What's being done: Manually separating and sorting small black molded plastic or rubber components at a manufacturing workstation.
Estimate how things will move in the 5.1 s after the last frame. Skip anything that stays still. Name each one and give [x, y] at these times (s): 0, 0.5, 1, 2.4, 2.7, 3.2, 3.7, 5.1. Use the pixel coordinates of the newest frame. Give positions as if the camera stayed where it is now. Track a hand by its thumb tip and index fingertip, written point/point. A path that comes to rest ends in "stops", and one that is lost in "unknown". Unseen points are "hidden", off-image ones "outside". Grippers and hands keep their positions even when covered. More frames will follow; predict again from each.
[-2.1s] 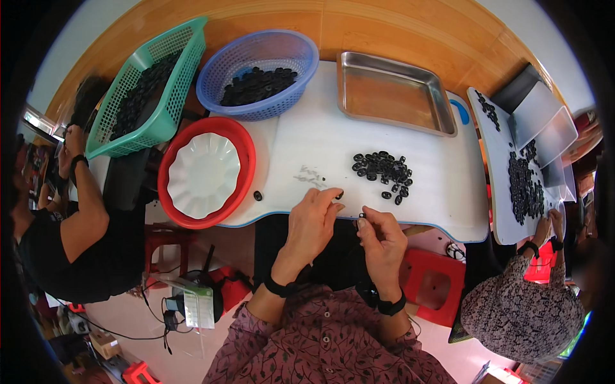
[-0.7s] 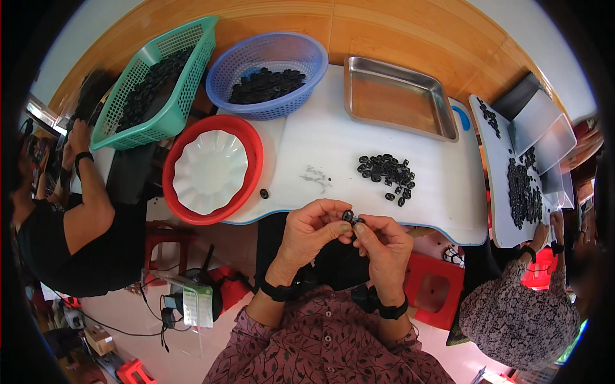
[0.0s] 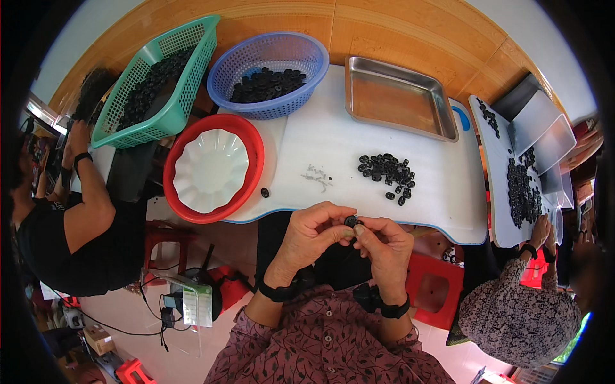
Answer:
black oval plastic shell: [350, 221] [350, 225] [350, 233] [351, 229] [341, 207] [315, 155] hidden hidden
small black plastic insert: [355, 222] [354, 225] [353, 233] [354, 229] [342, 207] [316, 155] hidden hidden
left hand: [349, 229]/[353, 212] [348, 233]/[353, 217] [347, 238]/[352, 227] [353, 239]/[356, 226] [343, 214]/[346, 200] [320, 160]/[320, 151] [271, 99]/[271, 98] [311, 177]/[308, 181]
right hand: [360, 228]/[360, 221] [360, 230]/[359, 223] [357, 235]/[357, 232] [361, 234]/[361, 232] [357, 231]/[353, 230] [353, 234]/[350, 231] [366, 234]/[361, 233] [279, 305]/[279, 301]

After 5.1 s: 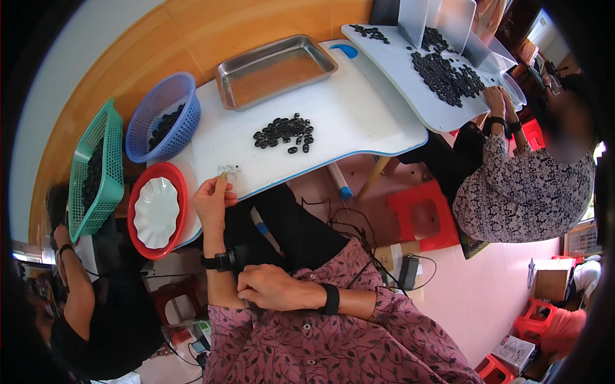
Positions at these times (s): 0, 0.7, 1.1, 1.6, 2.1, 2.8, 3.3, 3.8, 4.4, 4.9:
small black plastic insert: [306, 148] [306, 148] [306, 148] [306, 148] [304, 149] [299, 146] [296, 145] [296, 148] [293, 152] [279, 152]
left hand: [224, 175]/[226, 180] [223, 177]/[226, 181] [224, 178]/[228, 180] [227, 174]/[232, 178] [229, 178]/[233, 180] [228, 182]/[233, 182] [275, 164]/[273, 160] [280, 149]/[275, 143] [277, 157]/[274, 151] [270, 165]/[268, 153]
right hand: [245, 293]/[246, 291] [249, 297]/[251, 293] [253, 285]/[254, 281] [310, 173]/[312, 169] [308, 154]/[309, 145] [295, 141]/[299, 138] [301, 143]/[302, 139] [306, 151]/[304, 144] [299, 157]/[298, 150] [287, 155]/[287, 150]

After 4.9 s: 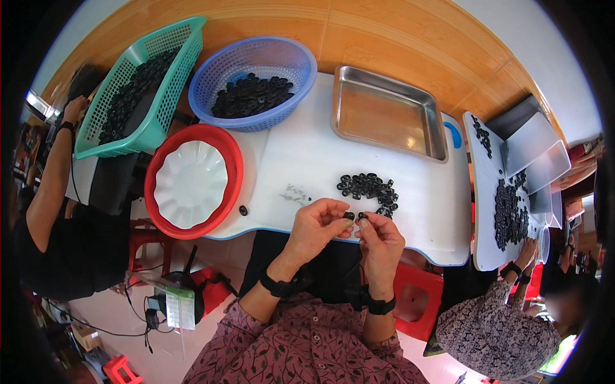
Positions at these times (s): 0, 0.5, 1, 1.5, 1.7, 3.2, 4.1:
black oval plastic shell: [349, 216] [331, 221] [335, 225] [334, 230] [335, 231] [330, 237] [330, 237]
small black plastic insert: [362, 216] [338, 219] [338, 225] [336, 230] [337, 231] [329, 238] [329, 238]
left hand: [346, 221]/[349, 207] [329, 226]/[332, 211] [334, 235]/[334, 218] [335, 237]/[337, 224] [336, 239]/[338, 226] [320, 226]/[333, 234] [322, 234]/[329, 227]
right hand: [365, 222]/[367, 214] [346, 220]/[347, 213] [344, 224]/[341, 226] [342, 230]/[340, 232] [347, 231]/[343, 235] [340, 236]/[338, 233] [341, 237]/[339, 231]

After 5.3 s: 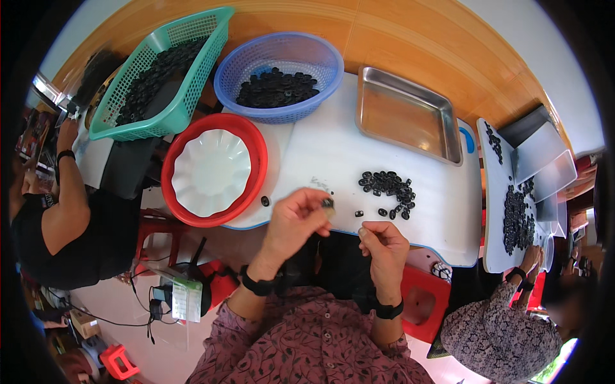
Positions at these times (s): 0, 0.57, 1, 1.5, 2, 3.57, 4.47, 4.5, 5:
small black plastic insert: [358, 213] [358, 213] [356, 214] [358, 217] [360, 220] [374, 221] [367, 227] [367, 226] [353, 227]
left hand: [329, 212]/[330, 199] [292, 137]/[287, 131] [316, 211]/[317, 206] [325, 206]/[325, 203] [326, 205]/[328, 199] [349, 211]/[352, 209] [314, 210]/[315, 204] [315, 211]/[317, 205] [322, 204]/[322, 198]
right hand: [363, 230]/[364, 227] [366, 222]/[370, 217] [361, 218]/[365, 215] [364, 221]/[365, 217] [363, 224]/[365, 217] [376, 225]/[379, 217] [372, 229]/[373, 222] [371, 229]/[372, 222] [357, 230]/[357, 223]

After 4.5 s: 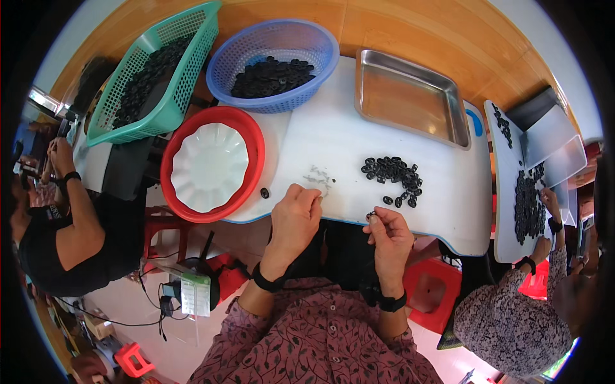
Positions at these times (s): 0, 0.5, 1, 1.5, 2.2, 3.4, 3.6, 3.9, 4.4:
small black plastic insert: [371, 215] [357, 216] [356, 216] [353, 214] [355, 199] [351, 183] stops
tiny metal spring: hidden hidden hidden hidden [329, 181] [337, 192] [337, 192] [340, 198] [344, 208]
left hand: [317, 200]/[319, 195] [324, 193]/[324, 187] [314, 185]/[315, 180] [326, 188]/[323, 187] [322, 188]/[320, 186] [329, 195]/[329, 191] [330, 196]/[331, 192] [326, 190]/[327, 186] [338, 206]/[342, 203]
right hand: [375, 217]/[376, 211] [361, 219]/[361, 212] [359, 218]/[360, 210] [357, 217]/[358, 211] [362, 202]/[362, 194] [346, 191]/[342, 194] [343, 191]/[341, 194] [349, 192]/[343, 195] [353, 206]/[345, 210]

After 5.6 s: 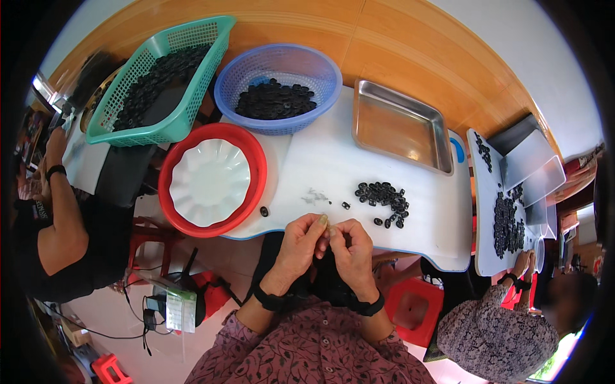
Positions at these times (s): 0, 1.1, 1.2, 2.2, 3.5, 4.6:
small black plastic insert: [346, 205] [346, 205] [346, 205] [345, 206] [339, 229] [354, 230]
tiny metal spring: [328, 227] [329, 238] [331, 237] [320, 223] [333, 219] [348, 228]
left hand: [324, 217]/[328, 227] [324, 237]/[329, 240] [323, 236]/[329, 237] [313, 223]/[322, 229] [328, 221]/[336, 229] [342, 225]/[347, 227]
right hand: [332, 230]/[335, 233] [335, 241]/[334, 241] [335, 240]/[334, 241] [351, 208]/[352, 206] [346, 233]/[344, 229] [357, 236]/[359, 232]

